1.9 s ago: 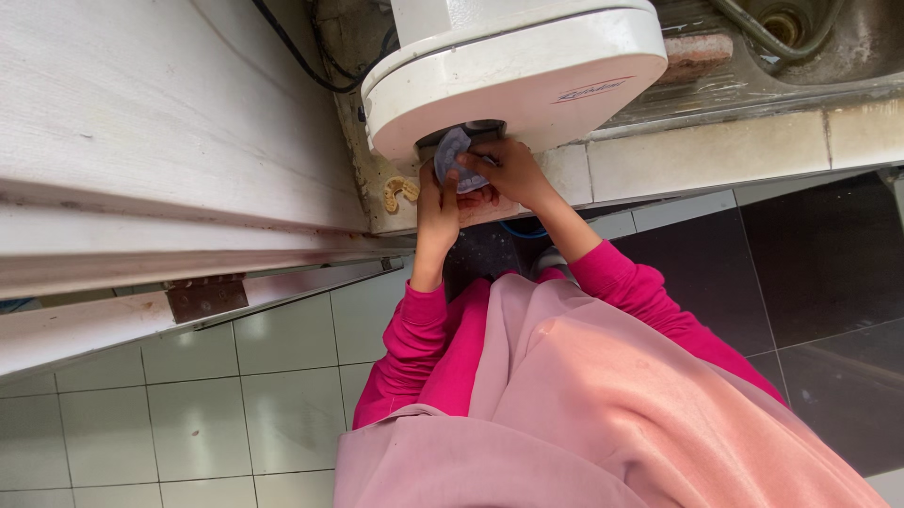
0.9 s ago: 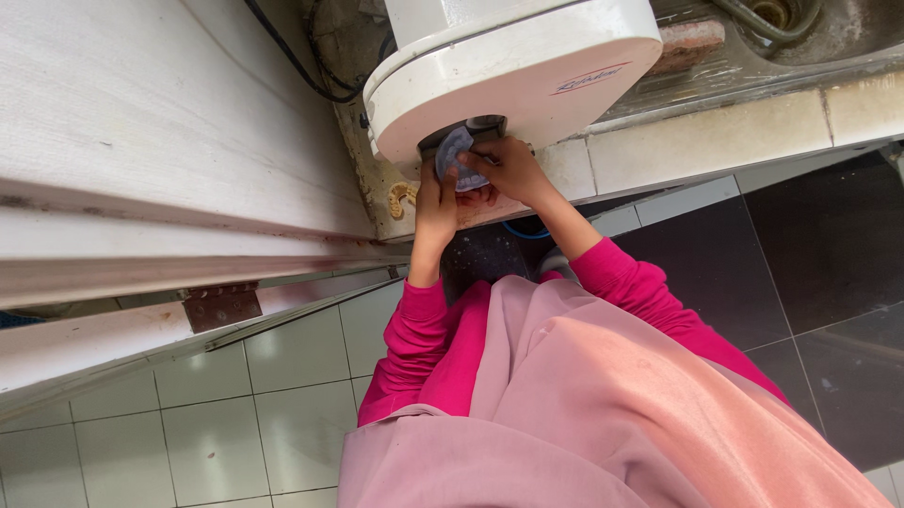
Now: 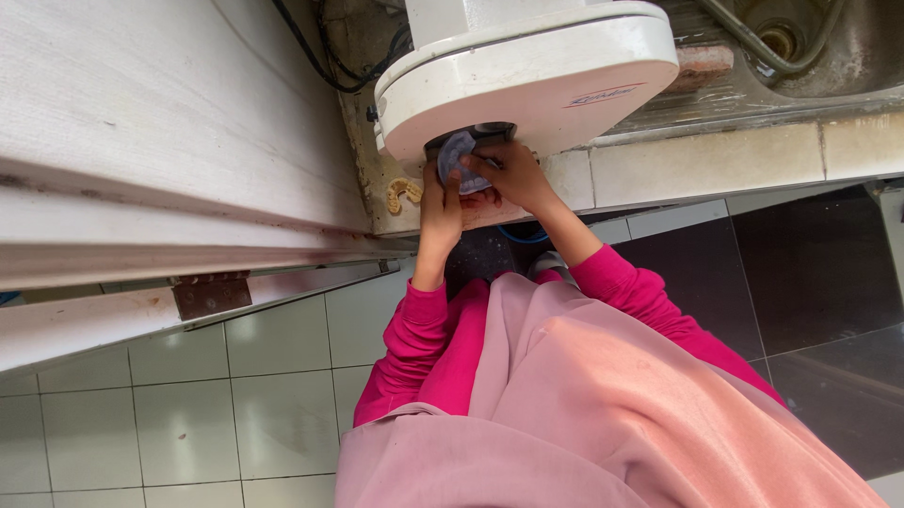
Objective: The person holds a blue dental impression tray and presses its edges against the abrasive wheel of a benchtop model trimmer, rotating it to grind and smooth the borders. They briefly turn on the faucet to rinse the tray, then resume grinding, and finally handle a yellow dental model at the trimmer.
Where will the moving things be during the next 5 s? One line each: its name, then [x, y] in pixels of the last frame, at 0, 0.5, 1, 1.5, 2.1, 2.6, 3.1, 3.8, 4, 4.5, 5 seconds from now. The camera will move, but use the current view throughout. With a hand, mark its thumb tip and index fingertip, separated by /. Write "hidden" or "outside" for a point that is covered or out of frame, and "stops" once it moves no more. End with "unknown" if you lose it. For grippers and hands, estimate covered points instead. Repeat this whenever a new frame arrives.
blue dental cast: [459, 161] [470, 159] [477, 168] [476, 170] [465, 171] [465, 170] [467, 178] [467, 187] [467, 188] [438, 196] [368, 231]
gray flexible water hose: [732, 25] [732, 25] [732, 25] [732, 25] [732, 25] [732, 25] [732, 25] [732, 25] [732, 25] [732, 25] [697, 37]
left hand: [452, 170]/[454, 160] [461, 166]/[465, 158] [471, 176]/[466, 165] [467, 176]/[468, 165] [455, 183]/[456, 185] [456, 183]/[456, 185] [455, 190]/[450, 185] [483, 217]/[446, 173] [481, 212]/[444, 174] [459, 221]/[416, 192] [391, 232]/[347, 231]
right hand: [466, 159]/[471, 168] [477, 158]/[478, 176] [485, 166]/[488, 175] [482, 170]/[482, 181] [476, 169]/[473, 169] [474, 164]/[468, 167] [477, 175]/[485, 169] [480, 183]/[492, 167] [518, 185]/[514, 167] [686, 105]/[671, 114] outside

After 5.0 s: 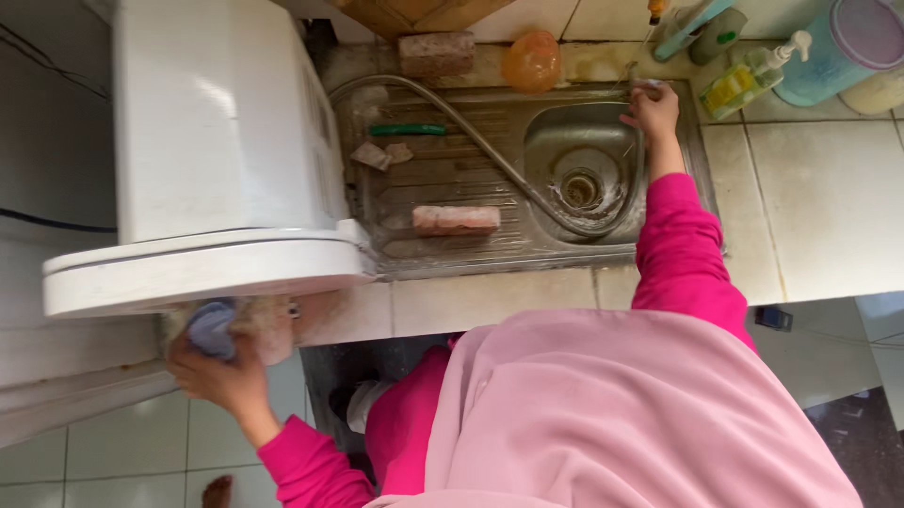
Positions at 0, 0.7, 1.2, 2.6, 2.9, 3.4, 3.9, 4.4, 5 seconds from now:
blue dental cast: [213, 329] [160, 353] [165, 371] [195, 356] [201, 356] [195, 387] [197, 381] [311, 362] [466, 290]
gray flexible water hose: [513, 176] [492, 196] [500, 220] [503, 207] [511, 206] [501, 215] [504, 224] [506, 201] [528, 182]
left hand: [239, 330]/[188, 329] [186, 348]/[132, 352] [189, 358]/[149, 384] [215, 341]/[182, 372] [225, 340]/[186, 375] [202, 353]/[153, 385] [216, 363]/[175, 399] [342, 356]/[281, 371] [486, 308]/[443, 270]
right hand: [631, 79]/[631, 69] [582, 78]/[596, 75] [588, 61]/[587, 70] [614, 22]/[617, 24] [618, 3]/[623, 17] [612, 28]/[616, 57] [621, 23]/[615, 51] [621, 5]/[631, 9] [555, 200]/[547, 228]

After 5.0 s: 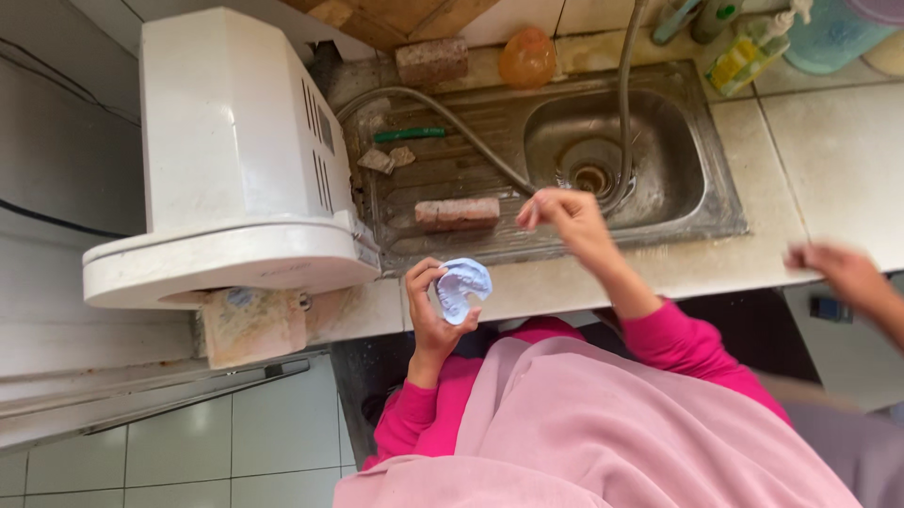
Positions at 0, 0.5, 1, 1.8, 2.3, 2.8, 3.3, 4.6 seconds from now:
blue dental cast: [460, 288] [353, 314] [317, 305] [304, 302] [302, 292] [303, 297] [302, 299] [306, 291]
left hand: [481, 305]/[438, 270] [378, 327]/[329, 303] [335, 331]/[290, 297] [323, 330]/[279, 299] [325, 319]/[279, 294] [327, 321]/[281, 304] [326, 328]/[276, 300] [324, 324]/[273, 285]
right hand: [541, 198]/[536, 226] [391, 287]/[381, 284] [341, 289]/[342, 278] [321, 299]/[334, 285] [322, 289]/[328, 274] [322, 291]/[327, 276] [321, 294]/[327, 278] [325, 277]/[331, 290]

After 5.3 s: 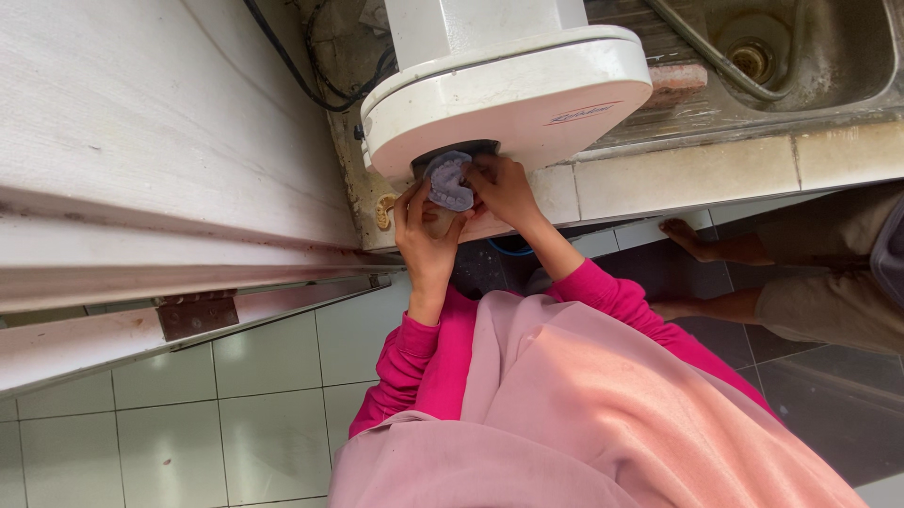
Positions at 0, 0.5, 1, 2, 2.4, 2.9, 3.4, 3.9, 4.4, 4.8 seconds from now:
left hand: [469, 213]/[429, 178] [468, 214]/[429, 178] [472, 212]/[427, 182] [467, 213]/[430, 176] [464, 215]/[432, 174] [470, 212]/[431, 178] [468, 213]/[430, 177] [465, 214]/[435, 173] [452, 219]/[421, 181] [435, 201]/[431, 188]

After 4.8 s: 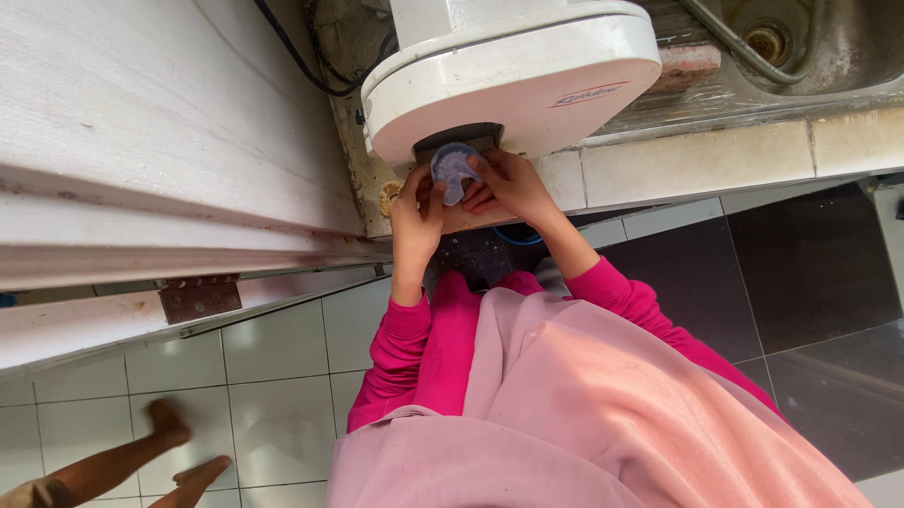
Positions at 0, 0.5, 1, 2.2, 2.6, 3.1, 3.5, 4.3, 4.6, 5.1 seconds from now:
left hand: [439, 184]/[435, 171] [442, 181]/[447, 187] [446, 183]/[451, 186] [445, 180]/[450, 182] [444, 182]/[447, 182] [450, 182]/[448, 178] [450, 181]/[449, 175] stops
right hand: [475, 159]/[469, 171] [468, 153]/[469, 178] [468, 149]/[471, 179] [469, 147]/[472, 176] [460, 149]/[468, 174] [456, 146]/[464, 168] [459, 147]/[466, 170] [473, 156]/[475, 182] stops

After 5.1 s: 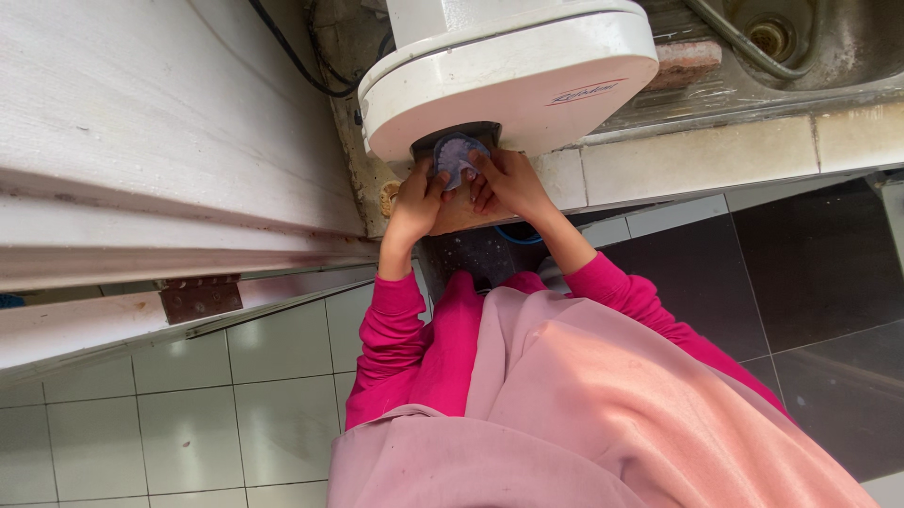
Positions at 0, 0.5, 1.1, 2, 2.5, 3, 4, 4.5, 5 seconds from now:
left hand: [445, 174]/[445, 168] [447, 177]/[443, 166] [440, 185]/[437, 168] [437, 172]/[433, 165] [438, 166]/[431, 156] [440, 161]/[435, 148] [441, 169]/[428, 166] [445, 179]/[430, 177] [443, 167]/[437, 169]
right hand: [474, 152]/[476, 179] [470, 146]/[474, 173] [465, 169]/[474, 187] [466, 149]/[472, 176] [471, 148]/[472, 174] [475, 148]/[475, 176] [466, 144]/[470, 171] [462, 147]/[467, 173] [466, 139]/[473, 169]

